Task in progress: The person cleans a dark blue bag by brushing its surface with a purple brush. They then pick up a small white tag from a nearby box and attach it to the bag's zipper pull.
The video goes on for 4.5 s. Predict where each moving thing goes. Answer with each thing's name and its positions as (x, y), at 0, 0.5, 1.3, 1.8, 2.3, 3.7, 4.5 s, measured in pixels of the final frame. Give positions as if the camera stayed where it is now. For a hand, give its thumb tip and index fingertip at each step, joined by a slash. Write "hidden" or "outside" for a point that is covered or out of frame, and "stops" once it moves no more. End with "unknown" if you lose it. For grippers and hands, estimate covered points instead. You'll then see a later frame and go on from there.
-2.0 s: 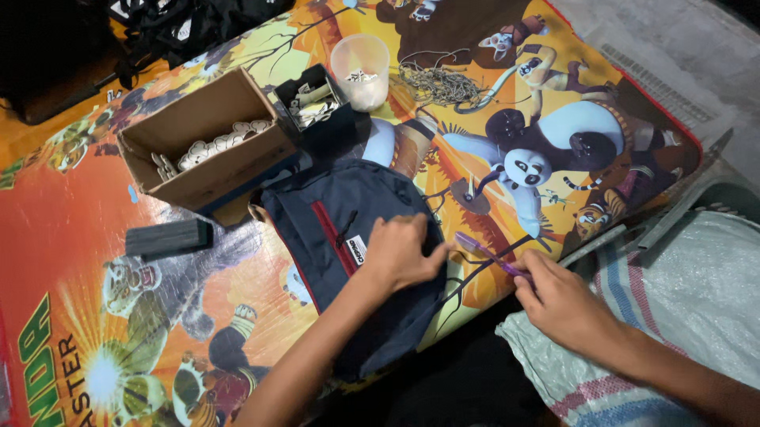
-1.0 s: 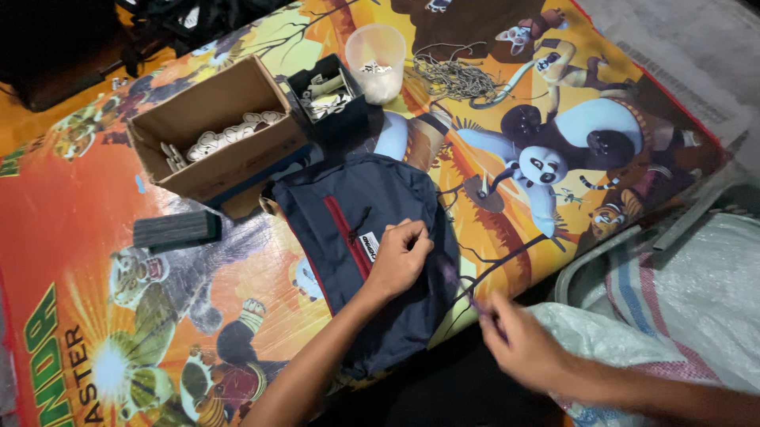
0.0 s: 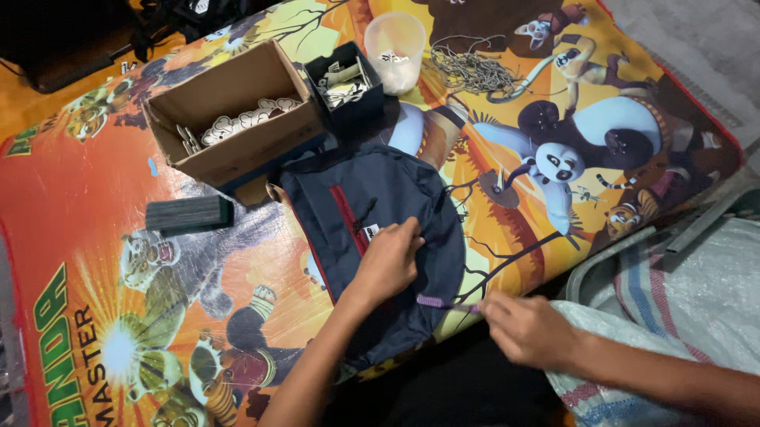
purple toothbrush: (465, 308) (492, 204) (474, 312) (432, 293) (446, 278) (419, 156) (349, 198)
left hand: (420, 243)/(416, 241) (430, 247)/(428, 246) (386, 288)/(391, 256) (378, 281)/(389, 253) (353, 291)/(360, 293) (318, 260)/(312, 261) (303, 242)/(299, 250)
right hand: (482, 322)/(485, 319) (511, 225)/(507, 218) (505, 333)/(488, 313) (465, 306)/(454, 294) (477, 295)/(466, 272) (412, 176)/(426, 176) (355, 201)/(361, 195)

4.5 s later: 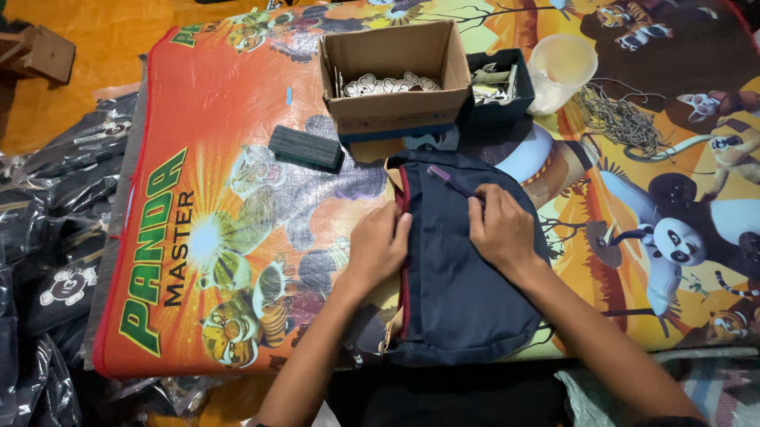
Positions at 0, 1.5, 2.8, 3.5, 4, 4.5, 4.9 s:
dark blue bag with red zippers: (468, 259) (464, 257) (459, 261) (455, 253) (456, 246) (456, 251) (454, 252)
purple toothbrush: (467, 193) (453, 182) (442, 277) (437, 253) (441, 314) (474, 328) (511, 324)
left hand: (409, 217)/(400, 222) (393, 192)/(390, 207) (390, 239)/(383, 254) (401, 274)/(387, 278) (394, 267)/(379, 277) (449, 293)/(475, 263) (449, 296)/(471, 265)
right hand: (472, 198)/(479, 195) (461, 183)/(465, 192) (449, 271)/(454, 272) (446, 256)/(455, 263) (448, 310)/(466, 314) (480, 333)/(486, 325) (524, 332)/(532, 327)

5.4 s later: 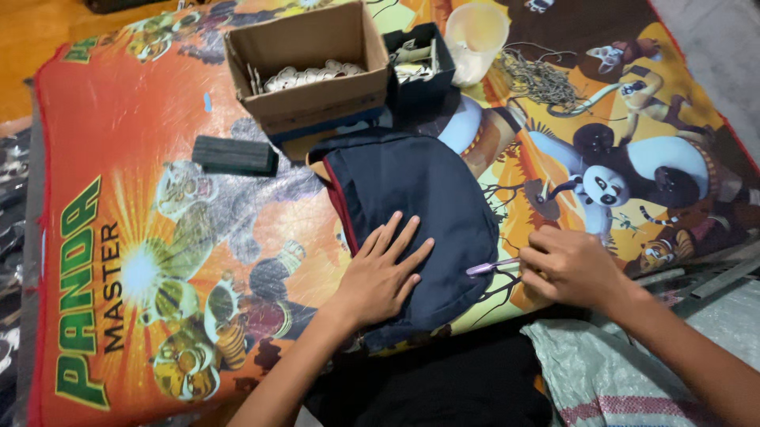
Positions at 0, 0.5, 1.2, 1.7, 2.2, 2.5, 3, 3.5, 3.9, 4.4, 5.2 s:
purple toothbrush: (513, 263) (508, 238) (468, 168) (425, 148) (392, 154) (450, 151) (518, 295) (459, 309) (490, 284) (425, 239) (392, 203)
left hand: (419, 276)/(432, 243) (421, 277)/(436, 244) (421, 285)/(438, 251) (420, 286)/(436, 251) (420, 284)/(436, 251) (421, 285)/(437, 250) (422, 286)/(441, 249) (417, 279)/(437, 252) (377, 258)/(384, 229) (360, 252)/(355, 213) (370, 226)/(344, 214)
right hand: (521, 264)/(537, 264) (510, 253)/(523, 261) (474, 176)/(487, 176) (440, 154)/(441, 149) (413, 159)/(401, 152) (477, 174)/(459, 147) (541, 300)/(535, 302) (477, 309)/(474, 307) (502, 285)/(516, 282) (438, 240)/(437, 235) (397, 207)/(402, 200)

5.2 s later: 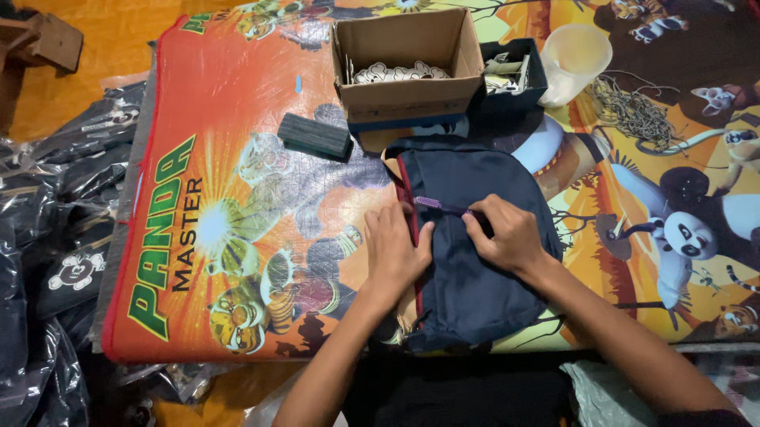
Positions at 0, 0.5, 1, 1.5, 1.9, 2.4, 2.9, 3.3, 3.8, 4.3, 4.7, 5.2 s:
dark blue bag with red zippers: (477, 242) (477, 243) (475, 241) (471, 247) (474, 243) (465, 226) (444, 241) (437, 240) (440, 242) stops
purple toothbrush: (458, 211) (465, 212) (464, 234) (458, 228) (401, 240) (552, 163) (553, 269) (535, 314) (536, 312) (540, 297) (549, 300) (547, 293)
left hand: (433, 229)/(409, 212) (410, 209)/(400, 213) (403, 211)/(393, 213) (381, 204)/(379, 200) (340, 239)/(354, 237) (386, 258)/(394, 255) (511, 315)/(543, 293) (505, 314)/(516, 303) (507, 315)/(542, 287) (560, 372)/(550, 323) (539, 336)/(547, 328) (545, 336)/(538, 338)
right hand: (463, 215)/(469, 210) (470, 214)/(479, 218) (468, 230)/(484, 241) (451, 245)/(477, 234) (414, 254)/(426, 235) (514, 216)/(531, 209) (548, 293)/(556, 280) (548, 329)/(558, 318) (545, 325)/(551, 313) (554, 310)/(557, 303) (558, 312)/(566, 309) (559, 304)/(566, 299)

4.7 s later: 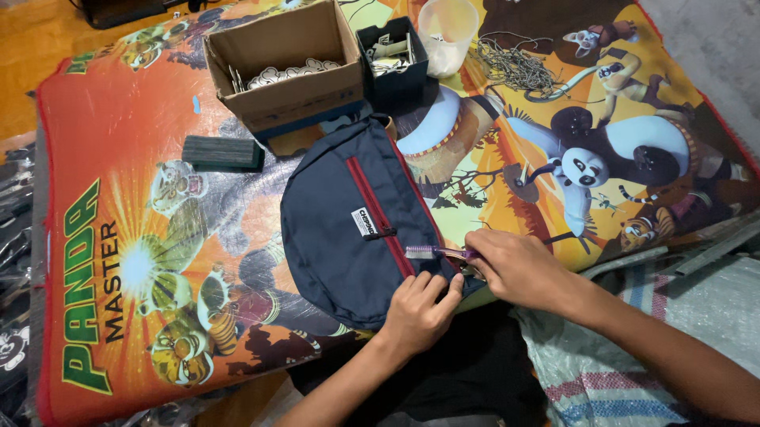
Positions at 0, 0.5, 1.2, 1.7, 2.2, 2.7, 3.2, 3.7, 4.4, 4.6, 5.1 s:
purple toothbrush: (454, 253) (448, 247) (454, 259) (462, 247) (456, 170) (430, 123) stops
thin tag string: hidden hidden hidden hidden hidden hidden hidden (512, 33) outside outside (507, 3)
left hand: (453, 289)/(459, 280) (458, 287)/(453, 290) (453, 290)/(460, 278) (455, 290)/(457, 273) (430, 244)/(431, 232) (411, 180)/(411, 168) (410, 180)/(412, 171) (410, 179)/(411, 171) (411, 173)/(412, 163) (408, 175)/(410, 164) (402, 159)/(404, 149)
right hand: (473, 263)/(478, 258) (471, 255)/(474, 249) (467, 269)/(456, 260) (459, 259)/(466, 252) (469, 171)/(470, 165) (469, 76)/(469, 73) (489, 74)/(497, 75) (517, 19)/(518, 26) outside outside outside

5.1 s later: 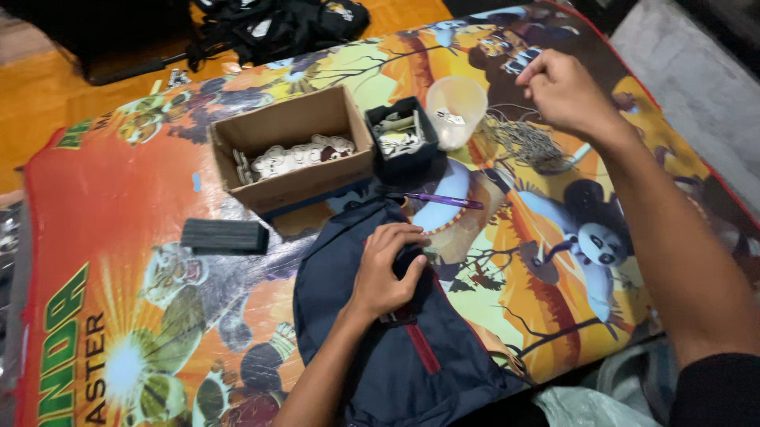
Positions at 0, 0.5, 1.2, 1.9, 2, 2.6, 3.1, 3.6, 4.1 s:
white bear-shaped tag: hidden hidden hidden (340, 128) (371, 170) (449, 353) (488, 374) (483, 371) (476, 369)
thin tag string: (522, 95) hidden hidden hidden hidden (486, 312) (506, 362) (502, 367) (497, 366)
left hand: (425, 256)/(425, 243) (352, 230)/(353, 248) (358, 225)/(358, 243) (370, 241)/(366, 234) (379, 252)/(361, 221) (472, 369)/(443, 343) (489, 374)/(468, 371) (477, 369)/(459, 363) (473, 368)/(455, 362)
right hand: (543, 79)/(521, 85) (327, 123)/(335, 128) (325, 135)/(328, 125) (345, 79)/(357, 94) (384, 120)/(396, 143) (495, 326)/(488, 291) (507, 362)/(503, 360) (505, 368)/(501, 366) (497, 370)/(493, 368)

